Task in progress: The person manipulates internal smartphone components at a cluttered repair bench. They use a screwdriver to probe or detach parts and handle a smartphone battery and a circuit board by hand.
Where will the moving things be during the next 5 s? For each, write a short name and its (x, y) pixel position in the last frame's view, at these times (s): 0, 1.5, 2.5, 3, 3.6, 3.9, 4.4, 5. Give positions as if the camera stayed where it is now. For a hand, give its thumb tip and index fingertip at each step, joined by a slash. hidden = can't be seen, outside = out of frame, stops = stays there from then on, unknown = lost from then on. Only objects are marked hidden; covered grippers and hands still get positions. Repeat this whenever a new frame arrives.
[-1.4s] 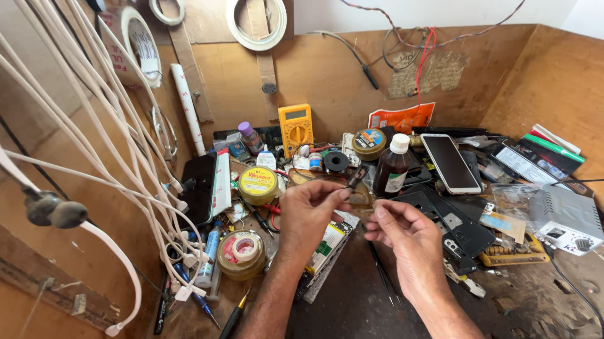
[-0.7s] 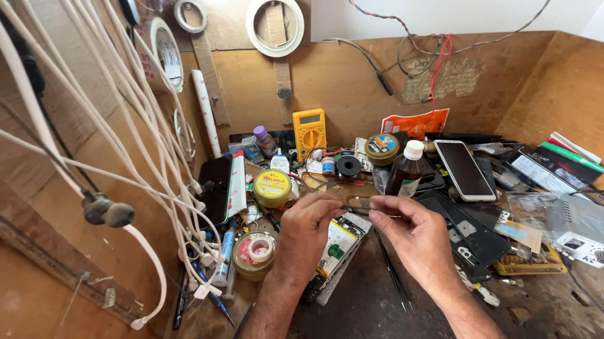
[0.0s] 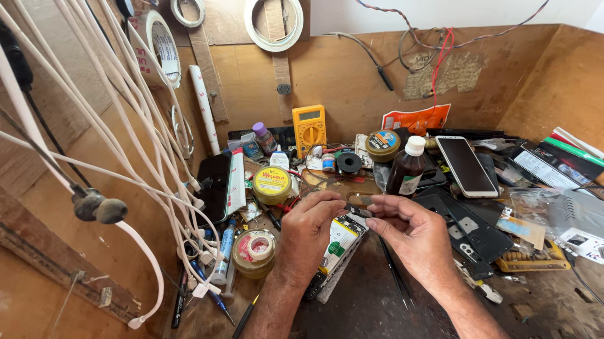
left hand: (339, 209)/(342, 203) (342, 205)/(338, 189) (336, 201)/(333, 195) (339, 202)/(337, 185) (342, 204)/(341, 191) (332, 196)/(332, 185) (327, 198)/(328, 190) (335, 202)/(337, 196)
right hand: (371, 225)/(373, 201) (382, 218)/(408, 180) (387, 222)/(415, 196) (384, 223)/(411, 203) (386, 225)/(411, 208) (414, 203)/(430, 187) (401, 205)/(400, 195) (368, 226)/(374, 204)

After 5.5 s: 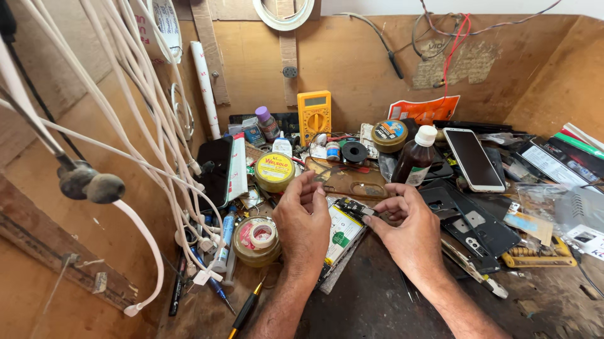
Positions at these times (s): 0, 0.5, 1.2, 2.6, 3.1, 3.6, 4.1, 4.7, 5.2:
left hand: (319, 188)/(314, 173) (319, 188)/(316, 176) (319, 187)/(318, 177) (327, 201)/(324, 187) (328, 206)/(327, 187) (350, 241)/(327, 200) (350, 247)/(320, 199) stops
right hand: (366, 219)/(386, 189) (361, 222)/(381, 192) (358, 223)/(377, 194) (361, 213)/(366, 190) (366, 222)/(367, 198) (381, 223)/(382, 203) (375, 228)/(374, 211) (355, 221)/(354, 194) (367, 212)/(360, 194)

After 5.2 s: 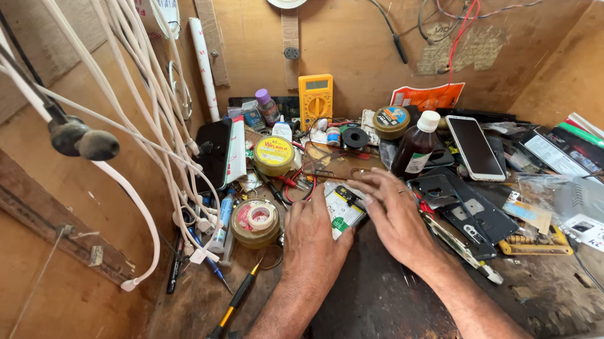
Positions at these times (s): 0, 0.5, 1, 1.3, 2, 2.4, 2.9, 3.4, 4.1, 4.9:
small black phone speaker module: (348, 196) (348, 196) (348, 196) (348, 196) (348, 196) (348, 196) (351, 173) (352, 178) (348, 191) (349, 196)
opened smartphone with exposed battery: (341, 218) (339, 219) (339, 222) (343, 218) (347, 215) (345, 216) (346, 200) (341, 225) (336, 236) (336, 244)
left hand: (350, 233)/(319, 185) (349, 234)/(318, 187) (350, 236)/(320, 189) (349, 235)/(320, 188) (349, 236)/(320, 187) (348, 234)/(315, 176) (362, 208)/(312, 164) (349, 197)/(345, 182) (340, 203)/(342, 186) (335, 188)/(338, 197)
right hand: (367, 198)/(360, 180) (364, 205)/(359, 189) (363, 208)/(357, 193) (395, 186)/(398, 173) (391, 191)/(400, 177) (390, 191)/(397, 179) (371, 195)/(362, 205) (365, 202)/(353, 204) (370, 190)/(363, 194) (363, 198)/(361, 200)

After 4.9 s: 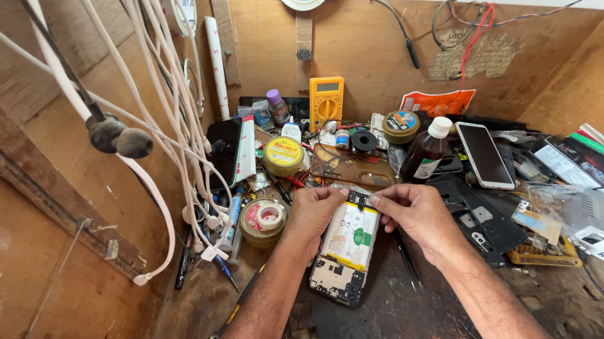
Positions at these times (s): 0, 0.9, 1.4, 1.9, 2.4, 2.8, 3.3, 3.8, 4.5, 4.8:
long flat metal tool: (473, 256) (473, 256) (473, 256) (473, 256) (473, 256) (473, 256) (473, 256) (473, 256) (473, 256) (436, 248)
left hand: (346, 191)/(349, 200) (349, 195)/(350, 202) (348, 194)/(349, 201) (331, 191)/(346, 200) (345, 193)/(349, 204) (345, 195)/(351, 204) (345, 196)/(351, 202) stops
right hand: (374, 202)/(372, 204) (360, 202)/(362, 206) (357, 200)/(360, 207) (358, 202)/(359, 207) (374, 196)/(370, 203) (373, 207)/(371, 209) (373, 208)/(370, 210) (458, 183)/(453, 183) (414, 196)/(419, 197) (406, 204)/(420, 204)

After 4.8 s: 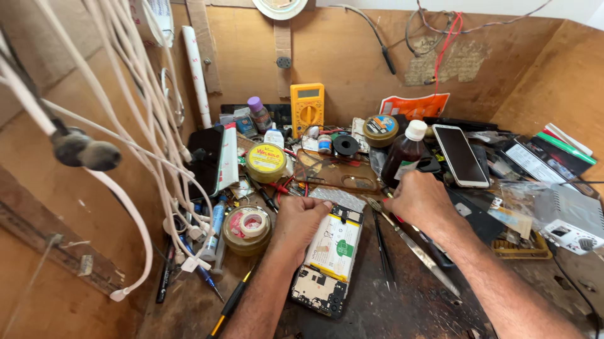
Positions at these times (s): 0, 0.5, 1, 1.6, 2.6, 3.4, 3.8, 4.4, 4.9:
slim yellow screwdriver with black cap: (389, 195) (390, 162) (365, 183) (360, 186) (350, 181) stops
long flat metal tool: (415, 248) (406, 274) stops
right hand: (388, 206)/(401, 205) (395, 158)/(400, 150) (359, 191)/(378, 156) (355, 194)/(373, 160) (337, 187)/(351, 170) (334, 186)/(337, 161) (336, 188)/(344, 171) (338, 191)/(340, 169) (332, 187)/(347, 167)

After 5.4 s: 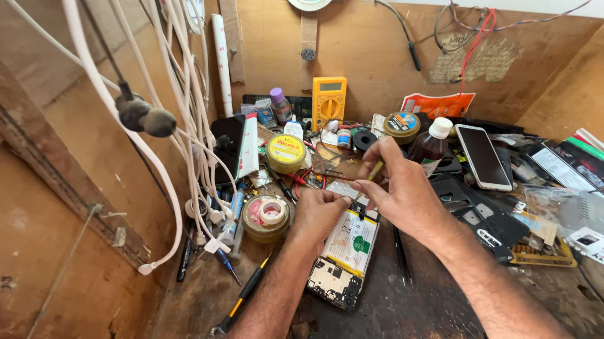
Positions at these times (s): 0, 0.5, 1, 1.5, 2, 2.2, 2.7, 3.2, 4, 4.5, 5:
small black phone speaker module: (365, 211) (365, 211) (365, 211) (365, 211) (365, 211) (365, 211) (363, 204) (355, 204) (349, 205) (361, 206) (363, 206)
slim yellow screwdriver with black cap: (374, 173) (374, 174) (372, 174) (368, 175) (370, 174) (376, 174) (394, 170) (380, 177) (367, 180) (394, 182) (390, 185)
left hand: (350, 199)/(351, 207) (351, 199)/(352, 205) (350, 199)/(351, 205) (350, 200)/(351, 207) (349, 201)/(350, 206) (348, 200)/(349, 205) (348, 215)/(351, 202) (347, 207)/(351, 202) stops
right hand: (357, 182)/(370, 164) (361, 185)/(369, 166) (356, 181)/(370, 166) (356, 186)/(365, 168) (353, 181)/(372, 164) (357, 180)/(376, 164) (378, 172)/(397, 148) (362, 179)/(376, 157) (351, 184)/(366, 170) (382, 181)/(398, 160) (376, 189)/(391, 166)

